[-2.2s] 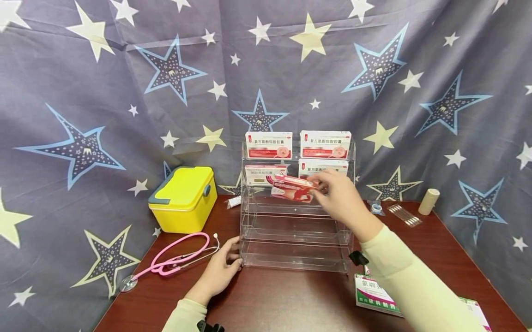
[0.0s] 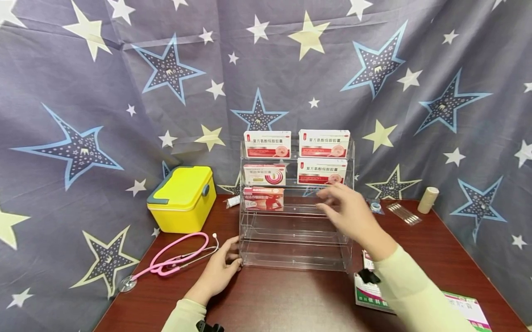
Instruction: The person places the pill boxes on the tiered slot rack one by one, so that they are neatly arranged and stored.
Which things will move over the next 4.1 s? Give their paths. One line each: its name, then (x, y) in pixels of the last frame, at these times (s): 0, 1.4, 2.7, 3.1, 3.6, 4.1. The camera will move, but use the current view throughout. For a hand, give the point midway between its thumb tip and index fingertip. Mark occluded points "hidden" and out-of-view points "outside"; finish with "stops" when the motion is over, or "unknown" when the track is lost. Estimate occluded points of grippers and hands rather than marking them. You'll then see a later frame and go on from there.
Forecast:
red pill box: (368, 261) (387, 267) (389, 266) (391, 260) (403, 224) (355, 180)
right hand: (312, 201) (391, 258) (391, 263) (396, 255) (415, 226) (368, 182)

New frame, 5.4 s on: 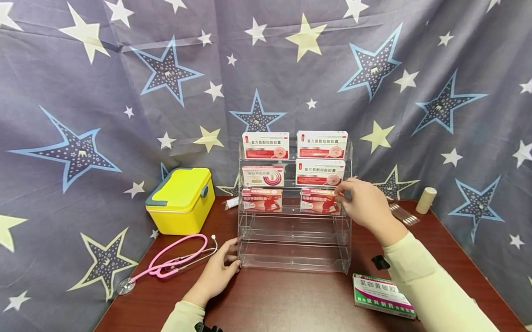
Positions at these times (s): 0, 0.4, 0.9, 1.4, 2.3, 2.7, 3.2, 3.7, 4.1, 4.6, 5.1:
green and white pill box: (433, 304) (433, 304) (433, 304) (433, 304) (446, 309) (447, 308) (447, 291) (442, 280) (430, 241) (312, 220) (272, 223)
right hand: (331, 196) (332, 196) (334, 196) (391, 226) (449, 300) (448, 304) (448, 283) (451, 273) (445, 242) (324, 216) (282, 219)

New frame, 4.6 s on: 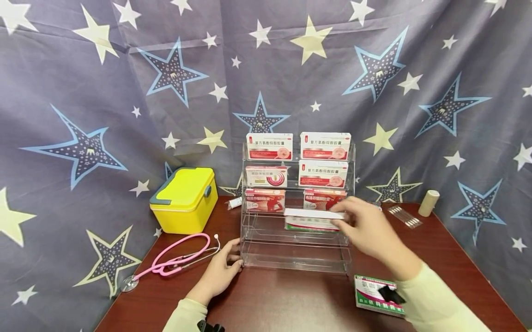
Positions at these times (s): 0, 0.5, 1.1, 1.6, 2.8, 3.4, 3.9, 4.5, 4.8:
green and white pill box: (314, 220) (275, 223) (271, 224) (268, 228) stops
green and white pill box: (378, 296) (378, 296) (378, 296) (378, 296) (378, 296) (378, 296) (392, 298) stops
right hand: (327, 216) (285, 219) (280, 219) (277, 222) (365, 250) (400, 284) (396, 289) stops

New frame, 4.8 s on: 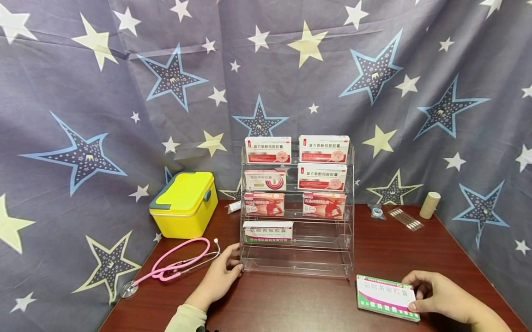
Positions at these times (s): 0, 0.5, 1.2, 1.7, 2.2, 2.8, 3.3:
green and white pill box: (387, 298) (388, 294) (398, 247) (335, 214) (321, 221) (320, 229) hidden
right hand: (399, 293) (400, 281) (420, 245) (360, 213) (340, 220) (336, 225) unknown

